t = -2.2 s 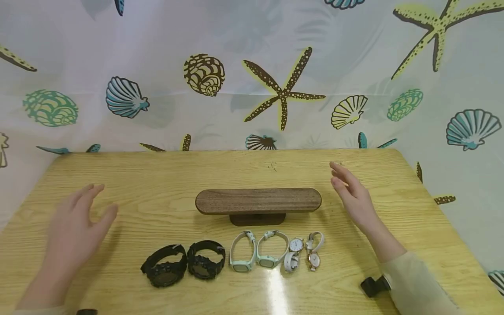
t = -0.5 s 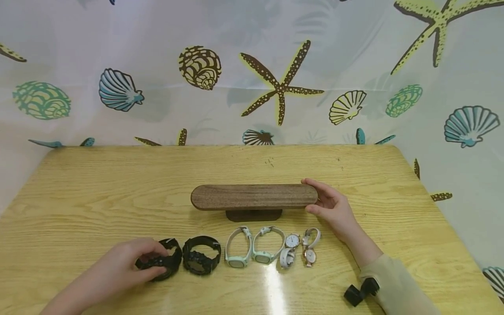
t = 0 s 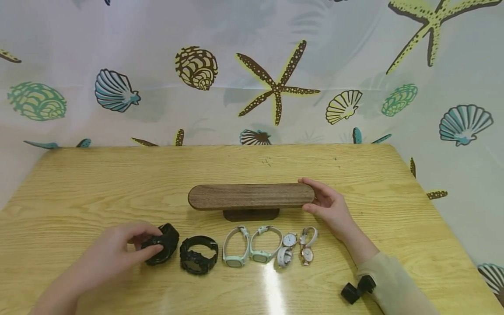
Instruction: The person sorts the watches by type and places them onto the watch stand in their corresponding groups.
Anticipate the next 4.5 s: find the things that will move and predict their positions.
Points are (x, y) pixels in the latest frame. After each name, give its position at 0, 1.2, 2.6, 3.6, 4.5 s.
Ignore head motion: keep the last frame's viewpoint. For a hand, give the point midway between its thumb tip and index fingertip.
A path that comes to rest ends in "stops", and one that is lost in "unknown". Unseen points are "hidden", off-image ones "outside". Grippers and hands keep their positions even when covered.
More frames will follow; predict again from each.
black digital watch: (160, 247) (187, 194) (209, 195) (236, 194) (239, 194)
left hand: (161, 233) (177, 179) (197, 193) (222, 192) (216, 200)

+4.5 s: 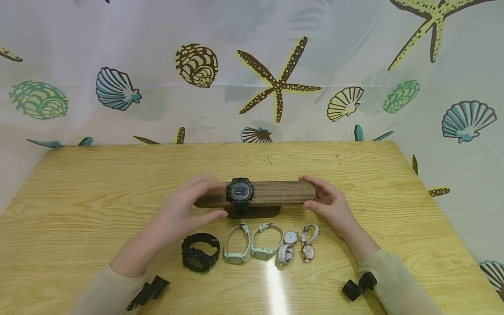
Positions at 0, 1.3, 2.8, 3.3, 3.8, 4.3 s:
black digital watch: (200, 255) (201, 254) (186, 188) (192, 192) (196, 193) (205, 192)
left hand: (217, 197) (197, 250) (175, 175) (181, 180) (184, 187) (190, 192)

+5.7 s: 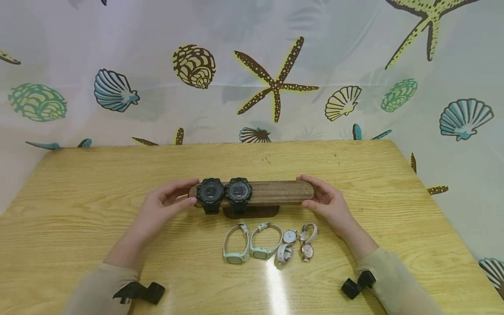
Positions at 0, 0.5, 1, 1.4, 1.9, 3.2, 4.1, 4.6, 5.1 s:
mint green square watch: (235, 258) (235, 258) (235, 258) (235, 258) (235, 258) (231, 255) (303, 170) (314, 177) (311, 185)
right hand: (284, 186) (283, 186) (283, 186) (284, 185) (255, 204) (217, 246) (278, 170) (289, 177) (287, 185)

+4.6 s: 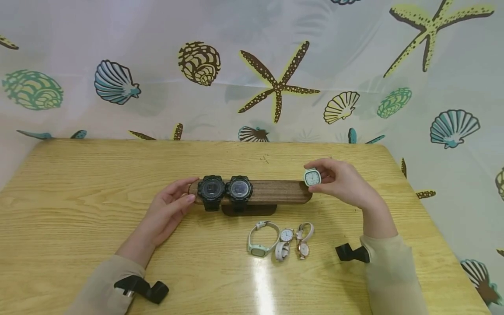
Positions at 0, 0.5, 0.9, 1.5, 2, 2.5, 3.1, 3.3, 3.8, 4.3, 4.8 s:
mint green square watch: (313, 178) (309, 186) (310, 188) (312, 190) (311, 190) (309, 191) (305, 191) (304, 191) (302, 192) (289, 190) (274, 190)
right hand: (288, 177) (286, 185) (288, 187) (292, 188) (291, 191) (289, 189) (285, 189) (284, 189) (284, 189) (274, 186) (260, 187)

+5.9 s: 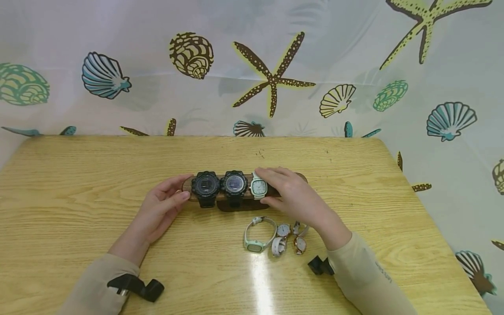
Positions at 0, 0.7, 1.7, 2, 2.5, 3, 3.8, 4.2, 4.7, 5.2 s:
mint green square watch: (254, 246) (254, 246) (254, 246) (252, 242) (263, 217) (298, 174) (298, 180) (296, 183) (293, 184) (276, 186)
right hand: (244, 183) (232, 226) (235, 241) (235, 234) (244, 212) (276, 168) (278, 172) (277, 178) (274, 182) (259, 184)

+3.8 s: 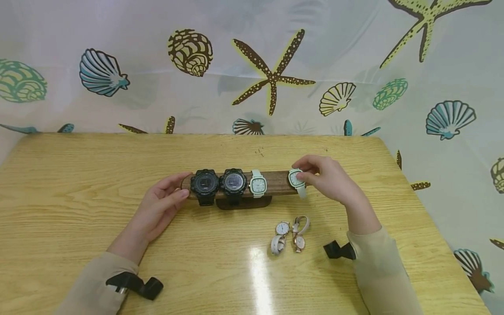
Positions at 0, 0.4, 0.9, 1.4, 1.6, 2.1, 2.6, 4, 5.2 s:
mint green square watch: (297, 179) (296, 181) (293, 183) (275, 184) stops
white round watch: (281, 231) (281, 231) (281, 231) (281, 231) (281, 231) (281, 231) (281, 231) (283, 229) (320, 164)
right hand: (277, 171) (276, 176) (274, 181) (258, 182) (256, 183) (255, 183) (260, 191) (270, 222) (295, 165)

